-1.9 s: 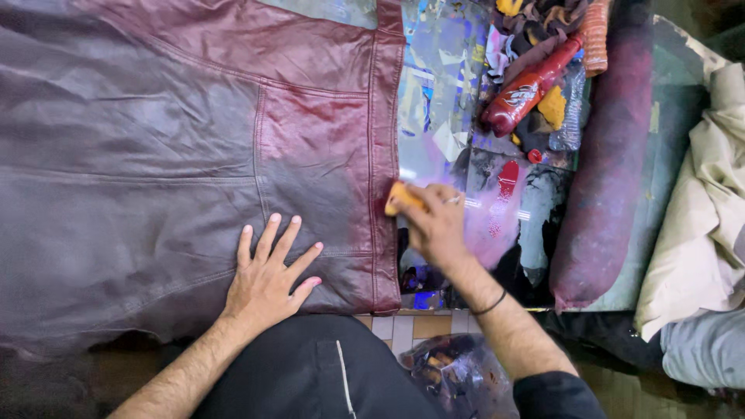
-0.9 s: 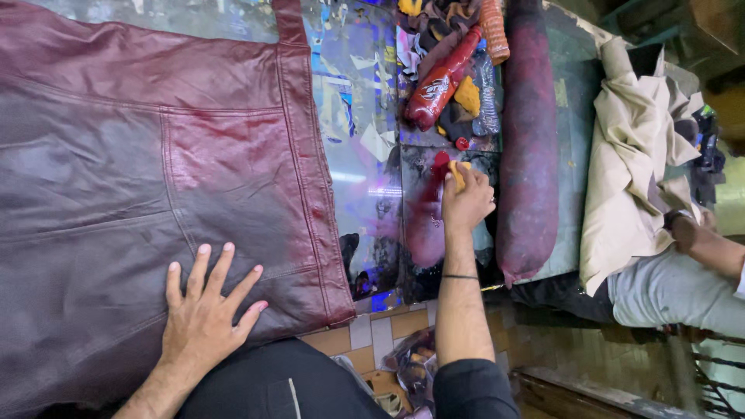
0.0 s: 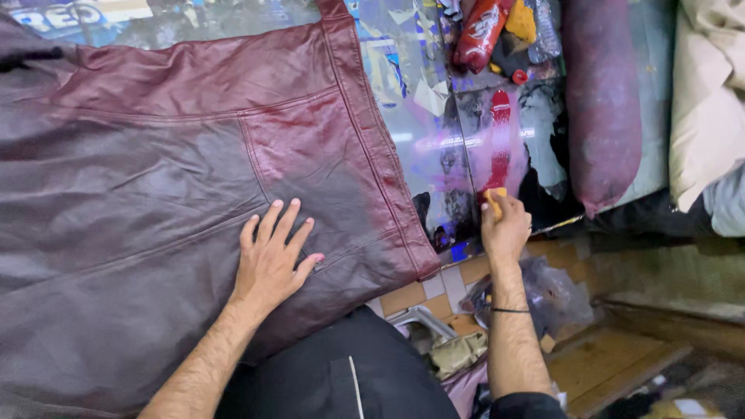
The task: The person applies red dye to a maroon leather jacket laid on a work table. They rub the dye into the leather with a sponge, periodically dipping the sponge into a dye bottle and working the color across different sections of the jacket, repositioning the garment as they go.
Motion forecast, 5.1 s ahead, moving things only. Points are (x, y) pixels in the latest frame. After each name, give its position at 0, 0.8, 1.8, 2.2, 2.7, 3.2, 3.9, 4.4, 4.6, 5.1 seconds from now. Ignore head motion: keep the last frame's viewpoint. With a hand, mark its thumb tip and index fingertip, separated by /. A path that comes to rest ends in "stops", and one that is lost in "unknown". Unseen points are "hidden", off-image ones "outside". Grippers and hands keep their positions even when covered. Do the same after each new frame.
yellow sponge with red dye: (495, 200) (352, 216) (347, 215) (387, 206) (370, 174) (338, 163) (336, 204) (301, 198) (291, 185) (304, 183)
left hand: (321, 258)/(310, 220) (319, 267)/(307, 219) (318, 256)/(299, 205) (317, 260)/(299, 207) (293, 240)/(283, 202) (286, 242)/(254, 177) (280, 229)/(255, 172) (282, 236)/(250, 168) (284, 236)/(247, 164) (283, 237)/(245, 162)
right hand: (486, 203)/(494, 191) (362, 230)/(351, 217) (361, 226)/(346, 211) (385, 224)/(374, 211) (370, 189)/(358, 181) (338, 175)/(326, 169) (350, 213)/(338, 206) (319, 206)/(297, 200) (316, 188)/(296, 184) (316, 191)/(298, 192)

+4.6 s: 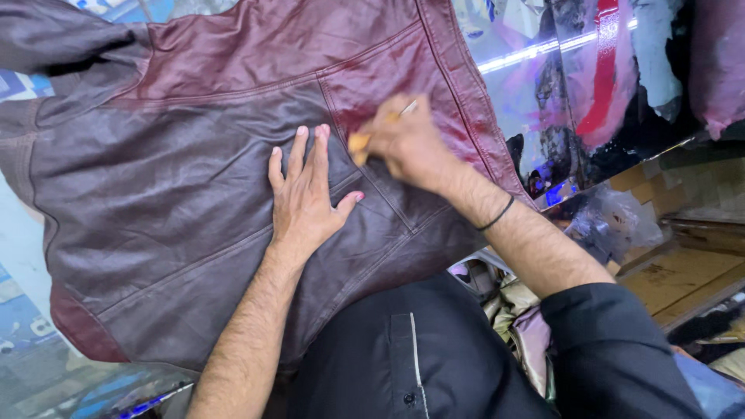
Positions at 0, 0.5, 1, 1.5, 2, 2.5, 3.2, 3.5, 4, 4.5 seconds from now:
yellow sponge with red dye: (362, 144) (377, 141) (343, 128) (350, 117) (413, 95) (355, 126) (429, 101) (420, 132) (417, 115) (439, 159)
left hand: (361, 199)/(319, 128) (360, 200)/(317, 127) (362, 197)/(311, 122) (364, 197)/(313, 121) (370, 189)/(335, 138) (383, 202)/(337, 162) (376, 199)/(352, 165) (371, 204)/(350, 168) (388, 211)/(351, 166) (391, 213)/(353, 165)
right hand: (389, 144)/(367, 143) (390, 147)/(372, 151) (354, 141)/(341, 139) (371, 126)/(351, 128) (424, 115)/(404, 101) (373, 132)/(353, 129) (445, 109)/(424, 107) (434, 133)/(429, 140) (438, 126)/(417, 123) (459, 167)/(431, 171)

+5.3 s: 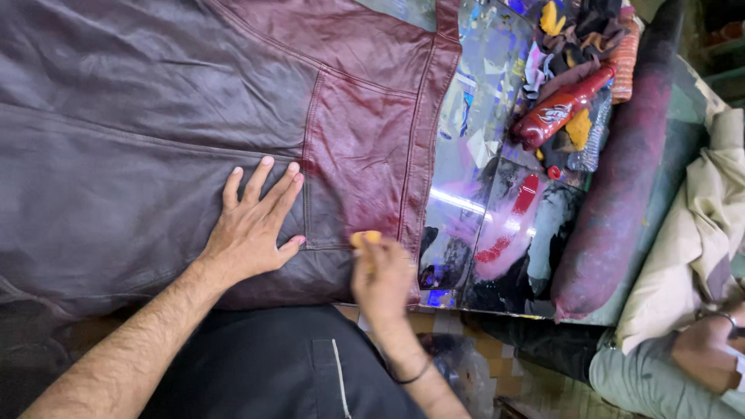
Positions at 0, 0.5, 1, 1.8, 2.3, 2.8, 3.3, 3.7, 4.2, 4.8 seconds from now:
yellow sponge with red dye: (365, 240) (331, 239) (363, 233) (378, 147) (415, 149) (341, 139) (486, 219) (528, 208) (493, 218) (511, 250)
left hand: (302, 241)/(298, 177) (302, 248)/(300, 181) (304, 251)/(303, 184) (294, 248)/(287, 181) (288, 246)/(281, 178) (289, 243)/(280, 171) (282, 240)/(269, 166) (285, 234)/(270, 171) (277, 238)/(268, 173) (289, 237)/(283, 174)
right hand: (358, 252)/(364, 236) (337, 254)/(337, 239) (371, 249)/(355, 236) (401, 162)/(380, 144) (407, 179)/(392, 162) (353, 153)/(338, 142) (475, 216)/(488, 207) (513, 210)/(527, 204) (493, 230)/(495, 220) (499, 259)/(505, 250)

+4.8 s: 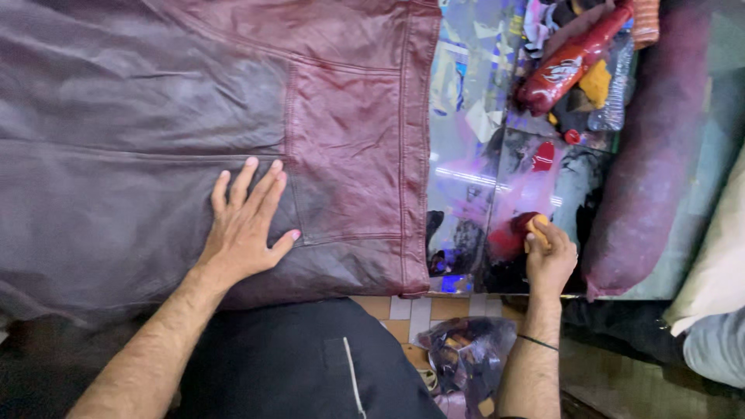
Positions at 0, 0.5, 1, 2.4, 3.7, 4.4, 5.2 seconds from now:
yellow sponge with red dye: (537, 227) (400, 190) (321, 174) (324, 234) (356, 243) (342, 206) (380, 224)
left hand: (296, 235)/(281, 174) (302, 235)/(286, 170) (301, 240)/(280, 169) (300, 251)/(285, 168) (300, 252)/(298, 186) (294, 252)/(288, 181) (294, 253)/(288, 181)
right hand: (525, 238)/(530, 228) (403, 215)/(402, 197) (328, 196)/(311, 189) (344, 245)/(325, 236) (355, 260)/(345, 243) (354, 220)/(344, 207) (364, 241)/(360, 226)

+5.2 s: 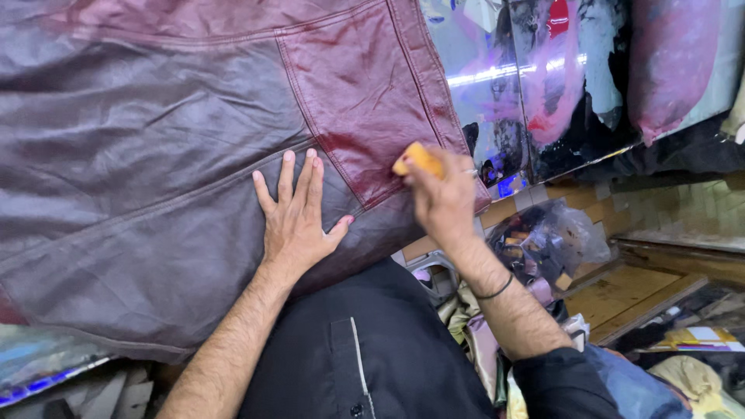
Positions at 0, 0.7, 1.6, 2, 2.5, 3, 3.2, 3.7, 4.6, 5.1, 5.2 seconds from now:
yellow sponge with red dye: (417, 162) (372, 163) (364, 110) (448, 149) (431, 68) (423, 37) (406, 31) (415, 101) (454, 172) (453, 160) (462, 124)
left hand: (349, 221)/(316, 159) (347, 223)/(313, 159) (346, 222)/(310, 158) (345, 225)/(311, 164) (339, 229)/(304, 168) (328, 198)/(299, 153) (328, 135)/(304, 91) outside (300, 219)/(286, 189) (299, 212)/(285, 183) (299, 211)/(285, 182)
right hand: (408, 185)/(399, 172) (370, 186)/(360, 168) (381, 120)/(368, 109) (441, 166)/(435, 153) (432, 90)/(417, 81) (425, 64)/(406, 53) (414, 54)/(396, 51) (426, 107)/(408, 113) (467, 180)/(447, 178) (468, 163)/(447, 156) (467, 138)/(447, 130)

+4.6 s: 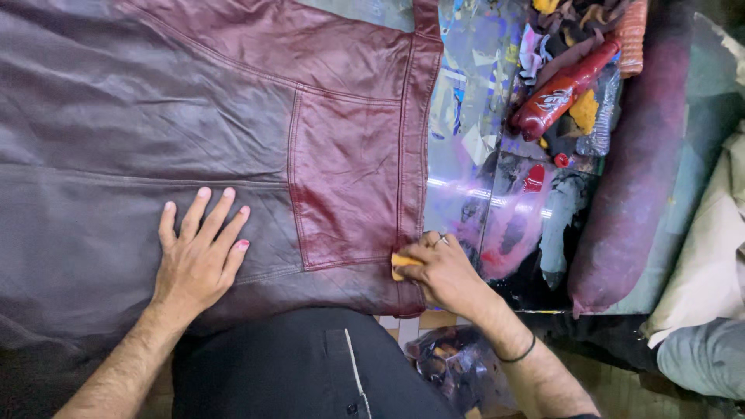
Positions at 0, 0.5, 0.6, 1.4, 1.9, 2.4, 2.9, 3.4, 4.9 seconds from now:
yellow sponge with red dye: (404, 265) (407, 253) (428, 226) (423, 119) (493, 188) (483, 206) stops
maroon leather jacket: (207, 177) (207, 177) (207, 177) (207, 177) (207, 177) (207, 177) (209, 170) (202, 170) (255, 191)
left hand: (244, 245)/(244, 211) (246, 239)/(246, 206) (246, 238)/(247, 205) (246, 238)/(247, 206) (254, 238)/(255, 205) (185, 178)/(181, 147) outside outside (251, 136)/(265, 111)
right hand: (415, 276)/(398, 267) (421, 261)/(405, 247) (429, 238)/(414, 224) (419, 135)/(414, 122) (480, 185)/(513, 170) (434, 267)/(477, 254) (439, 268)/(475, 268) (467, 275)/(482, 276) (218, 203)/(266, 151)

